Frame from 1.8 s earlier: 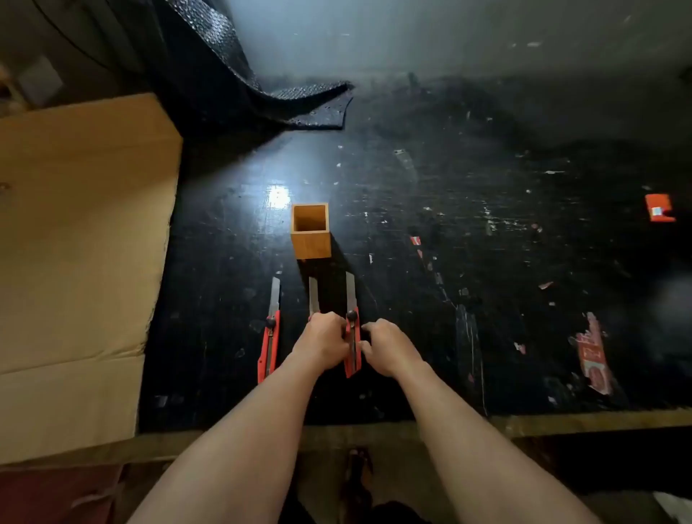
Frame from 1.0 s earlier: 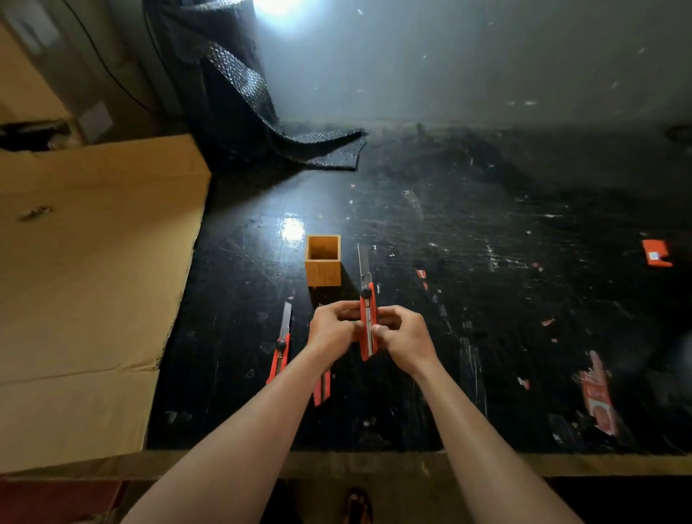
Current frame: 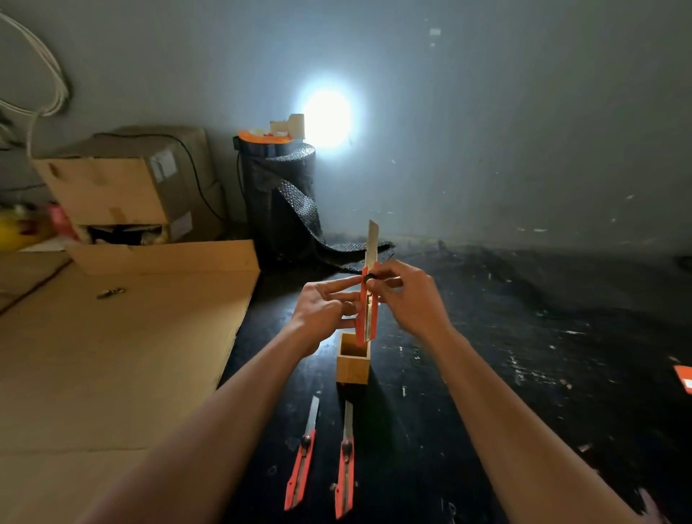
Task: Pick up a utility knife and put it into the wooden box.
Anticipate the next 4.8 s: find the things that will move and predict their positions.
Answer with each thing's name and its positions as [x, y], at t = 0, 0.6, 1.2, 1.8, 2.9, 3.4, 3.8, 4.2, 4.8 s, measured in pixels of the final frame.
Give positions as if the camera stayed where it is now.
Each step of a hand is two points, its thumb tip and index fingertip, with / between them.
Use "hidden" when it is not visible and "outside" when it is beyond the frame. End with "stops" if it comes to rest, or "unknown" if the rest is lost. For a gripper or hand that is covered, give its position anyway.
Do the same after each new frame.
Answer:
orange utility knife: [368, 292] [367, 285] [366, 276] [366, 268] [371, 263] [366, 263] [362, 266] [362, 283] [361, 323]
left hand: [349, 311]/[365, 284] [358, 295]/[365, 269] [359, 276]/[363, 258] [359, 269]/[360, 247] [365, 265]/[365, 241] [361, 265]/[361, 242] [354, 269]/[354, 246] [354, 288]/[356, 265] [359, 347]/[341, 319]
right hand: [370, 280]/[370, 271] [372, 310]/[374, 303] [366, 297]/[363, 286] [363, 294]/[370, 276] [364, 289]/[370, 276] [363, 291]/[366, 274] [358, 296]/[360, 282] [367, 282]/[375, 265] [363, 315]/[366, 315]

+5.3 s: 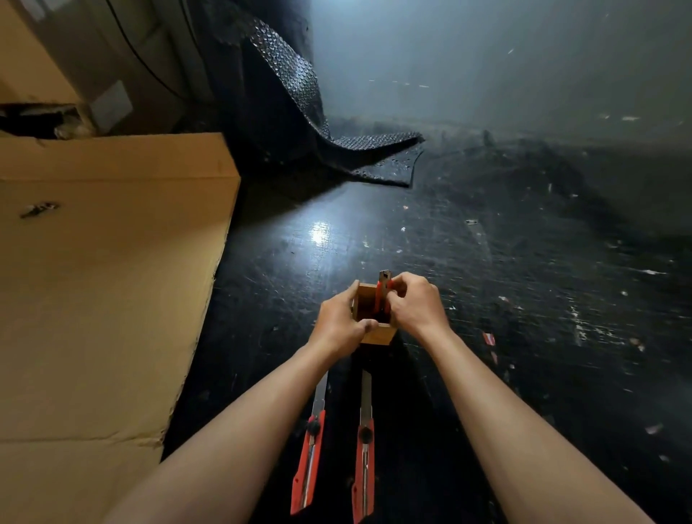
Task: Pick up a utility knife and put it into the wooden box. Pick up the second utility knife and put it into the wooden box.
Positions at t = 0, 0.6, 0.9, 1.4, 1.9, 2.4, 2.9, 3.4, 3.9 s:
orange utility knife: [364, 452] [364, 452] [364, 452] [367, 480] [381, 468] [430, 378] [505, 332] [510, 312] [516, 294]
left hand: [378, 323]/[355, 278] [365, 360]/[358, 324] [367, 436]/[360, 405] [363, 486]/[372, 461] [373, 480]/[381, 445] [404, 396]/[411, 342] [415, 363]/[464, 288] [455, 327]/[476, 255] [462, 310]/[485, 244]
right hand: [388, 289]/[386, 288] [405, 325]/[409, 307] [391, 409]/[391, 385] [368, 487]/[364, 463] [386, 478]/[383, 445] [436, 394]/[436, 349] [522, 267]/[509, 219] [496, 322]/[488, 274] [486, 357]/[481, 310]

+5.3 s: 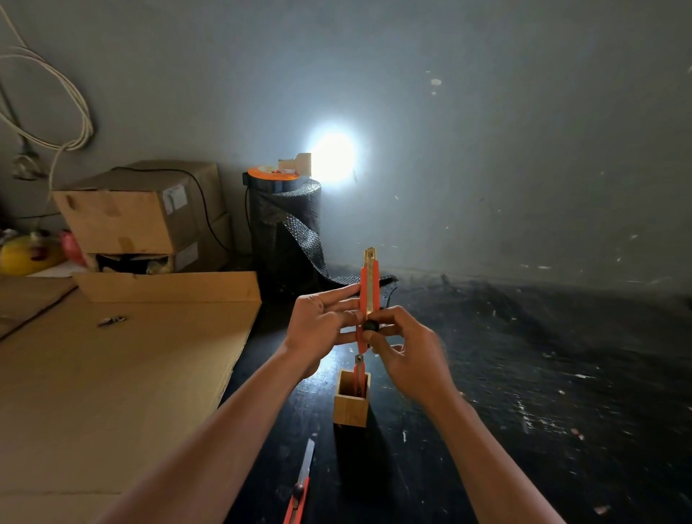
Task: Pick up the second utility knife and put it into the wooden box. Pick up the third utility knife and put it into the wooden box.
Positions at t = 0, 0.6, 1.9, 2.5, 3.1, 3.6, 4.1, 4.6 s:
orange utility knife: [369, 300] [365, 311] [348, 380] [354, 376] [354, 376] [354, 376] hidden hidden
orange utility knife: [298, 494] [298, 494] [298, 494] [298, 494] [294, 504] [312, 458] [352, 354] [368, 320]
left hand: [361, 315]/[366, 290] [353, 330]/[358, 304] [347, 393]/[344, 372] [322, 420]/[320, 401] [300, 512]/[300, 497] [305, 477]/[311, 454] [337, 383]/[347, 355] [359, 340]/[366, 314]
right hand: [365, 333]/[368, 318] [367, 317]/[379, 299] [353, 367]/[351, 366] [343, 393]/[343, 387] [300, 511]/[295, 501] [312, 473]/[314, 445] [359, 375]/[363, 345] [370, 326]/[367, 313]

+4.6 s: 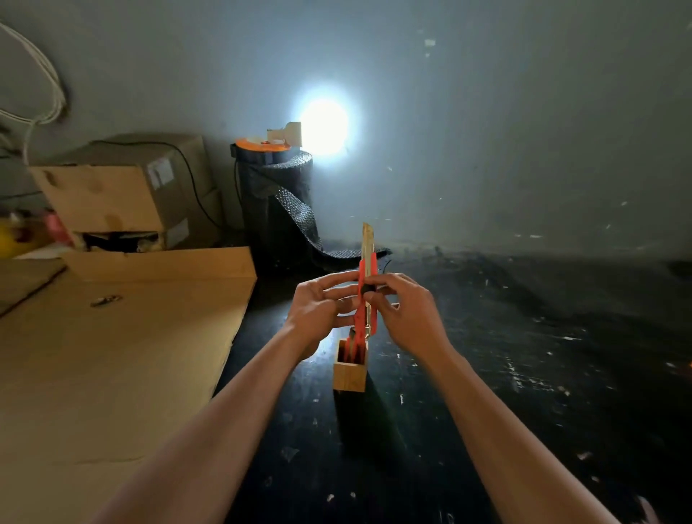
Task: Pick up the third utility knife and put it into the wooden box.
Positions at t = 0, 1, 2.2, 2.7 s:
orange utility knife: [367, 286] [367, 289] [367, 294] [363, 310]
left hand: [357, 306]/[364, 280] [358, 298]/[361, 273] [359, 306]/[360, 279] [357, 325]/[359, 302]
right hand: [368, 292]/[365, 279] [366, 324]/[364, 301] [365, 329]/[366, 316] [364, 299]/[366, 290]

